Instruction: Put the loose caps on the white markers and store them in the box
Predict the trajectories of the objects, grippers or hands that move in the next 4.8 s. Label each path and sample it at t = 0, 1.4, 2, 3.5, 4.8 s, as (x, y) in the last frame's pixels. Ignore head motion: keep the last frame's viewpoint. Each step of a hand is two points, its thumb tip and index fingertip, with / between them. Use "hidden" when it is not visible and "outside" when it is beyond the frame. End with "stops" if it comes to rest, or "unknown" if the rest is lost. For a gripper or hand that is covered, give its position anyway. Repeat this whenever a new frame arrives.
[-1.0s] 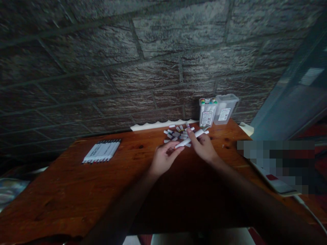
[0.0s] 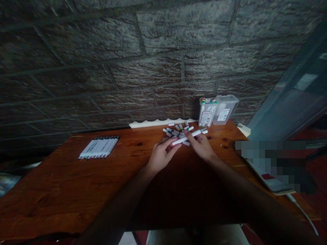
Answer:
white marker with orange ends: (188, 137) (157, 124) (184, 140) (193, 153) (175, 139)
white cap with orange end: (176, 143) hidden hidden hidden (164, 137)
white cap with orange end: hidden (174, 127) (203, 115) (205, 151) hidden
left hand: (179, 147)/(180, 140) (165, 135)/(163, 130) (184, 153)/(186, 149) (188, 156)/(186, 160) (163, 132)/(164, 130)
right hand: (185, 133)/(183, 139) (175, 128)/(174, 128) (203, 119)/(202, 111) (198, 121)/(197, 134) (185, 141)/(185, 143)

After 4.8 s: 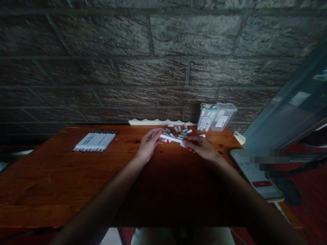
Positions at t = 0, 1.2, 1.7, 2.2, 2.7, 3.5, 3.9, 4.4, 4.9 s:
white marker with orange ends: (174, 140) (178, 140) (177, 143) (192, 141) (199, 145) (195, 139) (192, 137) (190, 130) (182, 132)
white cap with orange end: (163, 137) (161, 133) (168, 138) (191, 129) (207, 135) (196, 123) (200, 124) (207, 125) (197, 132)
white cap with orange end: hidden (189, 146) (185, 148) (192, 154) (191, 156) (195, 154) (184, 150) (174, 136) (170, 132)
left hand: (163, 132)/(164, 130) (159, 130)/(160, 130) (169, 135)/(168, 132) (161, 131)/(169, 132) (167, 137)/(174, 140) (180, 149)/(183, 148) (183, 153)/(185, 154) (170, 137)/(172, 135) (166, 133)/(168, 130)
right hand: (184, 143)/(183, 144) (180, 145)/(178, 143) (177, 148)/(176, 145) (197, 128)/(189, 140) (209, 126)/(205, 146) (195, 128)/(190, 128) (199, 127)/(195, 124) (201, 127)/(194, 121) (195, 131)/(191, 128)

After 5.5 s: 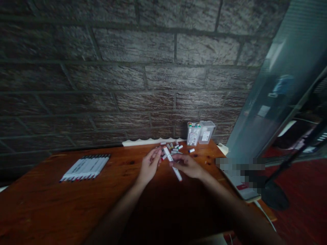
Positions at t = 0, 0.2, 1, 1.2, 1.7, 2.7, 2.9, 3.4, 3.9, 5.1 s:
white marker with orange ends: (172, 163) (195, 131) hidden hidden hidden hidden hidden hidden hidden hidden
white cap with orange end: (166, 150) (201, 120) hidden hidden hidden hidden hidden hidden hidden hidden
white cap with orange end: (179, 176) (190, 142) hidden hidden hidden hidden hidden hidden hidden hidden
right hand: (171, 164)/(169, 162) (193, 130)/(193, 131) unknown

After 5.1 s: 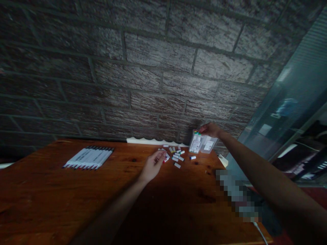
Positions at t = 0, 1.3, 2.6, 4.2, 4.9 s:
right hand: (202, 135)/(199, 133) (200, 132)/(197, 130) (199, 132)/(199, 133) (196, 131)/(200, 135) (196, 131)/(200, 134)

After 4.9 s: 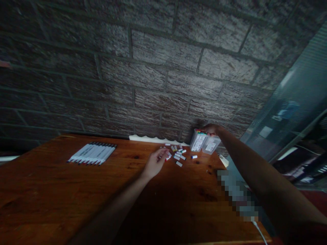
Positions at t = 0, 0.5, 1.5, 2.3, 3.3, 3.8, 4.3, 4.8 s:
white marker with purple ends: hidden hidden hidden (113, 156) (133, 153) (165, 152) (165, 151) (171, 154)
left hand: (168, 153)/(170, 152) (168, 152)/(170, 151) (169, 153)/(170, 152) (169, 156)/(170, 154) (132, 152)/(129, 152) (159, 151)/(160, 148) (158, 149)/(160, 148) (168, 155)/(165, 150)
right hand: (198, 130)/(202, 134) (203, 127)/(202, 130) (201, 132)/(200, 133) (197, 145)/(197, 155) (184, 155)/(184, 161) (180, 164)/(180, 163) (182, 163)/(180, 164) (178, 164)/(174, 162)

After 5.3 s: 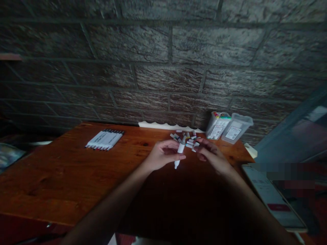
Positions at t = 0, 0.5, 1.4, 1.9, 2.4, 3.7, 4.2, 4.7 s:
white marker with purple ends: (180, 152) (181, 153) (173, 142) (168, 141) (168, 151) (190, 165) (187, 162) (175, 156)
white marker cap: (196, 145) (196, 143) (192, 149) (191, 150) (191, 150) hidden hidden hidden
white cap with purple end: hidden hidden hidden hidden hidden (200, 141) (191, 149) (173, 142)
left hand: (184, 159)/(182, 151) (185, 161)/(185, 152) (176, 140)/(177, 134) (172, 138)/(172, 133) (180, 149)/(182, 143) (189, 163)/(197, 162) (187, 161)/(195, 158) (170, 135)/(172, 157)
right hand: (194, 149)/(194, 143) (199, 145)/(199, 143) (195, 152)/(192, 149) (195, 140)/(191, 140) (191, 139)/(190, 139) (204, 142)/(200, 135) (195, 151)/(192, 142) (199, 144)/(194, 144)

